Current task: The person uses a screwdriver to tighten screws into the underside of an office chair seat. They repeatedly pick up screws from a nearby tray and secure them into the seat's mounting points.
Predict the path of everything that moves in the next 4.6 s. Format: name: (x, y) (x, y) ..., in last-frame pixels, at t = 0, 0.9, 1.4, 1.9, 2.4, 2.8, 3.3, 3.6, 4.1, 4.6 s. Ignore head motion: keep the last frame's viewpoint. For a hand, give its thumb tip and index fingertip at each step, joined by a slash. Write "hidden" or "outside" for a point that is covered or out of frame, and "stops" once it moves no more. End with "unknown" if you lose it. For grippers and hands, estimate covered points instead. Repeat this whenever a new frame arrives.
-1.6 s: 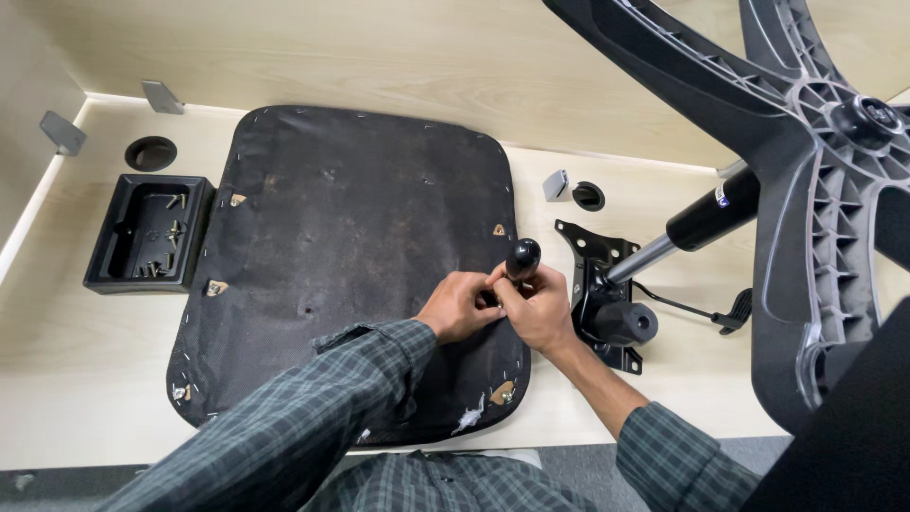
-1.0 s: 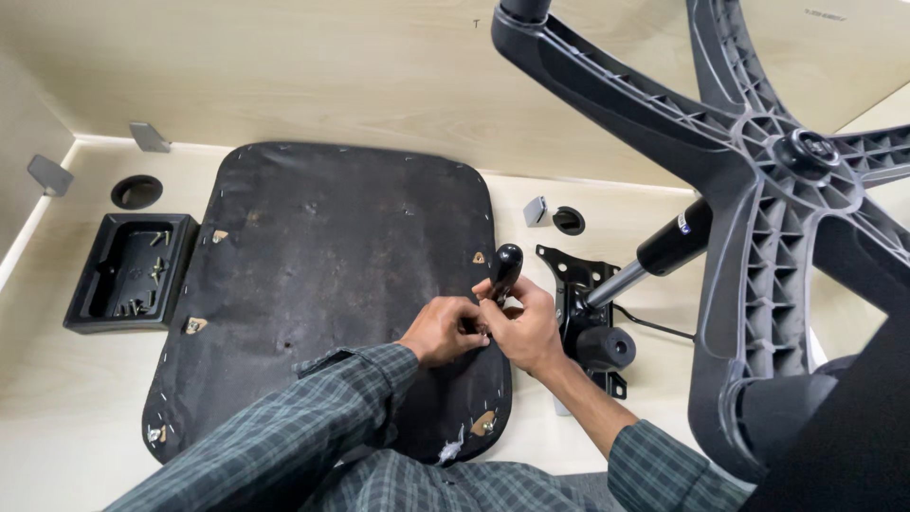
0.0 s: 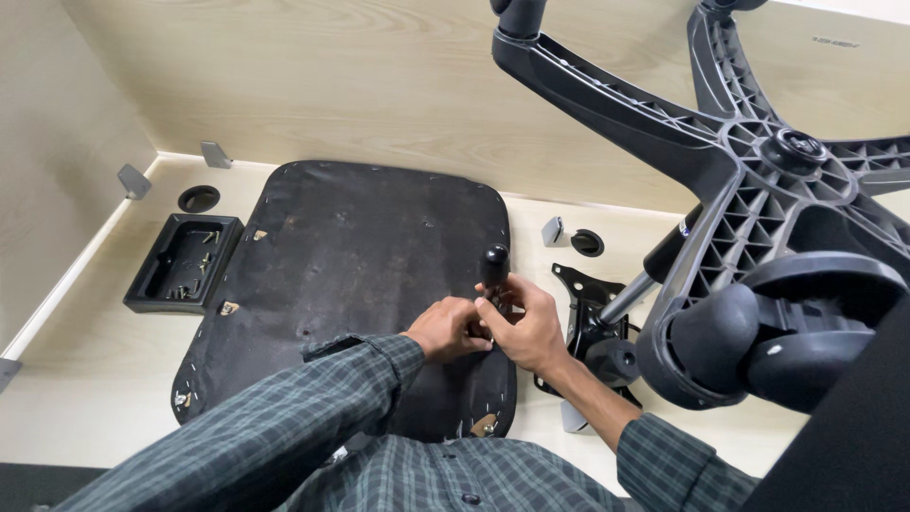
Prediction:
black-handled screwdriver: (493, 277) (481, 280) (484, 291) (476, 273) (502, 296) (496, 307) (499, 307) (495, 312) stops
left hand: (487, 345)/(482, 332) (476, 336)/(470, 324) (476, 334)/(470, 321) (473, 339)/(472, 323) (471, 334)/(471, 324) (475, 334)/(462, 328) (475, 336)/(468, 323) (473, 333)/(468, 317) (470, 333)/(476, 325) (471, 334)/(468, 325)
right hand: (478, 302)/(483, 289) (464, 300)/(469, 289) (463, 305)/(472, 291) (468, 294)/(470, 279) (484, 318)/(498, 317) (484, 322)/(491, 326) stops

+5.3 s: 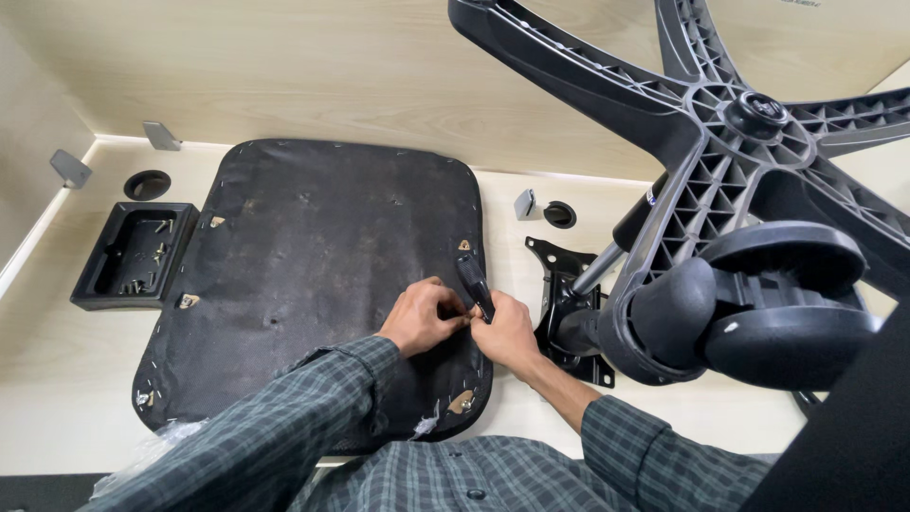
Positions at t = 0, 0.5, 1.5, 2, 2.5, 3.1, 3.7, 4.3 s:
black-handled screwdriver: (483, 299) (492, 298) (508, 268) (500, 271) (489, 276) (485, 263) (480, 257) (476, 266)
right hand: (478, 317)/(479, 314) (479, 315)/(483, 318) (486, 260)/(487, 273) (476, 264)/(479, 272) (462, 281)/(477, 274) (460, 272)/(477, 265) (461, 272)/(466, 255) (455, 277)/(475, 272)

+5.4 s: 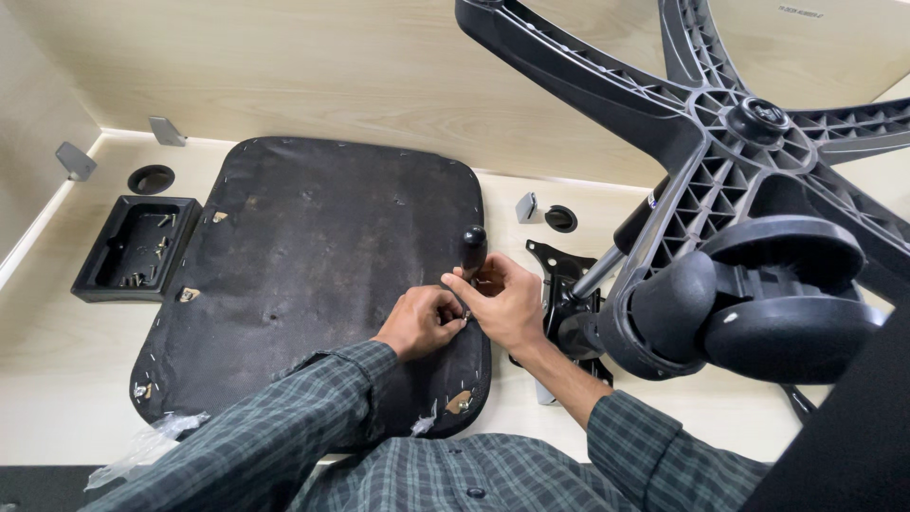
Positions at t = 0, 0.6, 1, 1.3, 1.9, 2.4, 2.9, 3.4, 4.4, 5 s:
black-handled screwdriver: (471, 266) (416, 262) (344, 268) (283, 260) (251, 267) (256, 265) (290, 264) (388, 243) (433, 251) (376, 249)
small metal screw: hidden hidden hidden hidden hidden hidden (202, 233) (353, 245) (383, 255) hidden
left hand: (460, 322)/(455, 315) (420, 304)/(417, 293) (309, 264)/(309, 260) (262, 255)/(260, 256) (183, 291)/(172, 276) (196, 285)/(184, 285) (207, 235)/(199, 226) (351, 247)/(348, 241) (378, 253)/(385, 251) (258, 234)/(266, 234)
right hand: (449, 279)/(464, 277) (400, 266)/(410, 267) (327, 278)/(330, 280) (269, 266)/(269, 270) (230, 270)/(237, 274) (238, 273)/(245, 274) (275, 271)/(276, 275) (363, 245)/(371, 248) (396, 249)/(420, 248) (341, 255)/(365, 254)

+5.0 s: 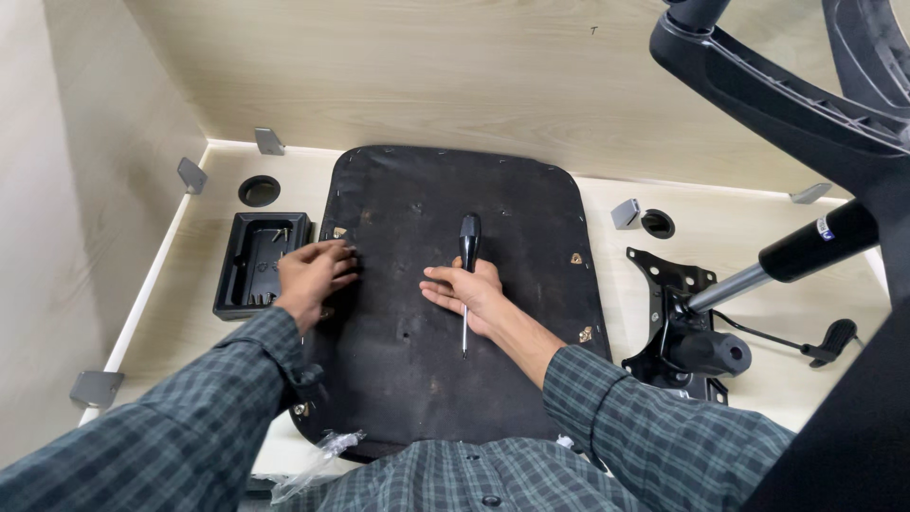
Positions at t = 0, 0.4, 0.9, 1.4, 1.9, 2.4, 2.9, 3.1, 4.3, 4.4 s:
black-handled screwdriver: (468, 267) (474, 265) (478, 268) (476, 264) (498, 252) (510, 264) (514, 269) stops
small metal screw: hidden hidden hidden (308, 211) (441, 253) (457, 257) (467, 247) (459, 255) (453, 251) (464, 246)
left hand: (340, 245)/(346, 243) (287, 279)/(273, 268) (274, 296)/(259, 278) (308, 220)/(302, 209) (432, 252)/(442, 247) (442, 264)/(445, 246) (436, 248)/(435, 229) (449, 260)/(443, 237) (445, 255)/(448, 246) (444, 252)/(444, 237)
right hand: (431, 272)/(458, 273) (439, 269)/(461, 273) (444, 271)/(462, 273) (443, 264)/(456, 269) (455, 249)/(486, 250) (474, 258)/(495, 258) (475, 254)/(483, 260) (471, 259)/(477, 264) (468, 256)/(486, 258) (474, 251)/(472, 254)

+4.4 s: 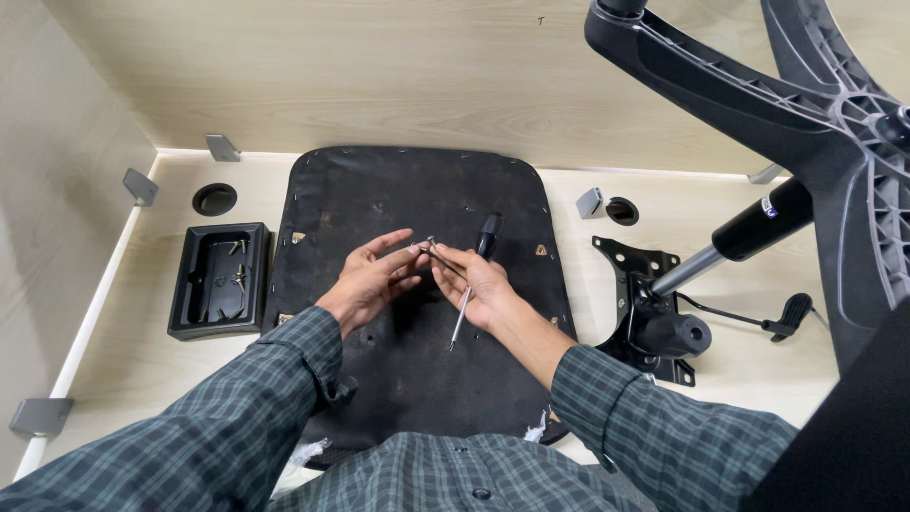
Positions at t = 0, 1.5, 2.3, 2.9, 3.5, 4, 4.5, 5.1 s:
black-handled screwdriver: (479, 265) (477, 266) (493, 271) (519, 280) (546, 250) (581, 197) (569, 194) (568, 183)
small metal screw: (431, 242) (431, 250) (447, 251) (480, 257) (500, 256) (534, 244) (534, 256) (539, 255)
left hand: (410, 249)/(411, 234) (362, 243)/(354, 236) (274, 234)/(259, 231) (482, 263)/(483, 259) (500, 255)/(495, 260) (533, 248)/(533, 236) (533, 263)/(530, 252) (540, 262)/(537, 250)
right hand: (441, 245)/(439, 249) (443, 252)/(451, 255) (458, 255)/(457, 257) (488, 262)/(493, 269) (532, 231)/(529, 250) (563, 186)/(566, 209) (545, 187)/(553, 204) (546, 179)/(551, 196)

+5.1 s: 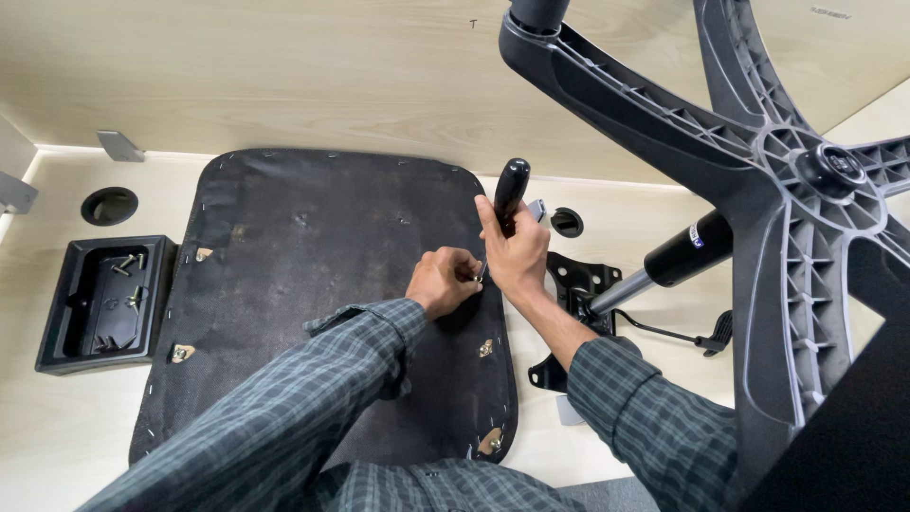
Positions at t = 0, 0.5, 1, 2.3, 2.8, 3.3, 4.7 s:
black-handled screwdriver: (503, 208) (521, 211) (523, 208) (523, 215) (524, 213) (510, 224) (529, 220)
left hand: (477, 285)/(475, 272) (477, 271)/(474, 259) (477, 269)/(477, 258) (482, 271)/(478, 262) (481, 273)/(478, 262) (480, 273)/(483, 261) (477, 267)/(477, 257)
right hand: (479, 203)/(486, 220) (502, 198)/(504, 214) (503, 197)/(503, 211) (503, 205)/(504, 217) (503, 205)/(505, 217) (484, 230)/(496, 226) (504, 213)/(509, 217)

